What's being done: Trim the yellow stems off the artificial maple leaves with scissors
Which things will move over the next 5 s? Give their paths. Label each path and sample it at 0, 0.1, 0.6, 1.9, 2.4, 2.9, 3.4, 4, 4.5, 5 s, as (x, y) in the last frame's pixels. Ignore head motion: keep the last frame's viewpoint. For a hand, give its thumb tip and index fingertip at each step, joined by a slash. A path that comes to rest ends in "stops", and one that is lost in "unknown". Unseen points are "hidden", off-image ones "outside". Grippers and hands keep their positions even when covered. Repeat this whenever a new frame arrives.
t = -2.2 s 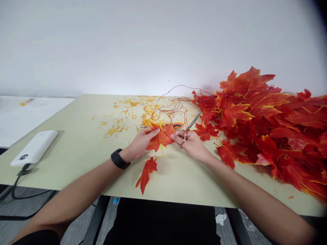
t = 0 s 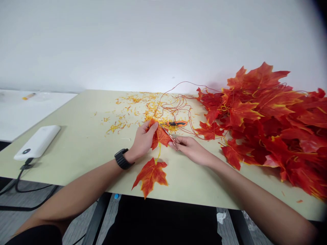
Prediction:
metal scissors with rose-gold handles: (171, 136) (171, 136) (171, 137) (169, 140) (170, 140) (170, 141) (177, 129) (182, 124) (181, 126) (171, 136)
right hand: (167, 143)/(180, 149) (167, 143)/(179, 150) (166, 143)/(178, 150) (167, 143)/(177, 150) (166, 143)/(174, 149) (168, 143)/(176, 150) (172, 133)/(179, 142) (178, 128)/(186, 140) (175, 133)/(185, 143) (166, 144)/(181, 149)

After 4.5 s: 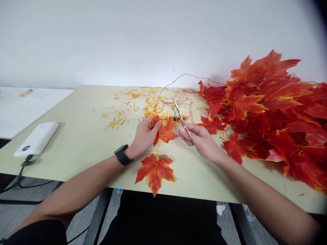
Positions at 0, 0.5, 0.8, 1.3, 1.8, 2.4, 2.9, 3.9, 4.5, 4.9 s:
metal scissors with rose-gold handles: (182, 120) (171, 131) (170, 131) (170, 132) (170, 132) (171, 132) (172, 132) (173, 132) (173, 132) (174, 130)
right hand: (176, 128)/(186, 138) (167, 139)/(182, 144) (166, 140)/(181, 145) (167, 140)/(181, 145) (168, 139)/(181, 145) (173, 139)/(182, 144) (173, 140)/(183, 144) (173, 140)/(182, 145) (173, 140)/(181, 145) (176, 138)/(183, 143)

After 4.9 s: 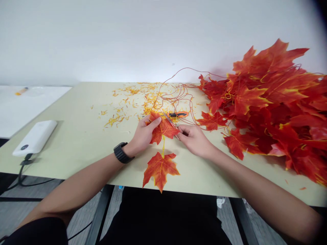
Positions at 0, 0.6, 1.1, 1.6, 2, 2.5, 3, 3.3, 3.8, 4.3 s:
metal scissors with rose-gold handles: (174, 126) (191, 109) (171, 126) (170, 126) (171, 127) (171, 127) (185, 113) (182, 112) (182, 115) (190, 109)
left hand: (165, 117)/(161, 124) (166, 118)/(162, 126) (164, 116)/(161, 125) (164, 118)/(162, 125) (165, 119)/(161, 126) (165, 119)/(161, 126) (167, 119)/(162, 124) (169, 123)/(161, 129) (170, 121)/(163, 124) (168, 120)/(159, 123)
right hand: (176, 134)/(183, 139) (184, 118)/(194, 128) (169, 134)/(182, 140) (168, 134)/(181, 139) (169, 135)/(182, 139) (170, 133)/(182, 140) (179, 118)/(186, 130) (176, 122)/(184, 131) (175, 126)/(187, 131) (182, 121)/(190, 126)

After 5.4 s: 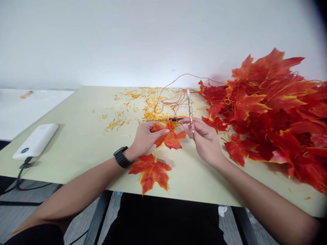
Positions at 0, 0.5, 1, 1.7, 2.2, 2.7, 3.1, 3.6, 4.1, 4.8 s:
red maple leaf sprig with two leaves: (162, 142) (159, 136) (152, 143) (161, 145) (175, 146) (175, 148) (174, 144) (175, 145) (169, 138) (165, 133)
metal scissors with rose-gold handles: (191, 114) (202, 109) (191, 117) (180, 124) (182, 122) (183, 122) (188, 120) (190, 119) (189, 121) (195, 117)
left hand: (172, 130)/(164, 133) (162, 121)/(158, 121) (156, 124)/(158, 121) (165, 132)/(162, 131) (167, 136)/(166, 134) (168, 134)/(166, 130) (162, 120)/(163, 127) (169, 133)/(167, 130) (162, 122)/(157, 115) (156, 117)/(150, 110)
right hand: (183, 125)/(185, 137) (191, 117)/(195, 132) (186, 120)/(192, 137) (179, 131)/(185, 147) (177, 128)/(184, 142) (176, 128)/(178, 136) (179, 124)/(177, 133) (181, 122)/(179, 132) (186, 125)/(191, 142) (190, 120)/(193, 135)

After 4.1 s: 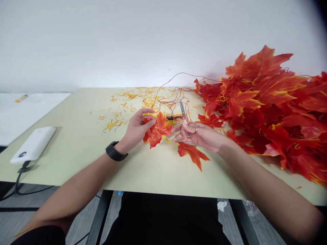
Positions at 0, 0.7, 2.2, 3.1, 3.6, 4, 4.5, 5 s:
red maple leaf sprig with two leaves: (166, 136) (162, 131) (178, 150) (167, 130) (169, 130) (168, 130) (173, 134) (172, 138)
metal scissors with rose-gold handles: (185, 119) (190, 115) (179, 122) (207, 104) (204, 105) (204, 105) (199, 107) (190, 113)
left hand: (159, 121)/(154, 114) (153, 116)/(146, 109) (174, 149)/(175, 145) (166, 130)/(164, 129) (168, 131)/(165, 130) (168, 131)/(165, 130) (174, 138)/(172, 135) (165, 125)/(162, 120)
right hand: (182, 123)/(187, 139) (185, 118)/(189, 133) (172, 132)/(177, 144) (202, 101)/(198, 122) (192, 110)/(193, 124) (193, 110)/(194, 125) (186, 114)/(187, 127) (179, 121)/(182, 132)

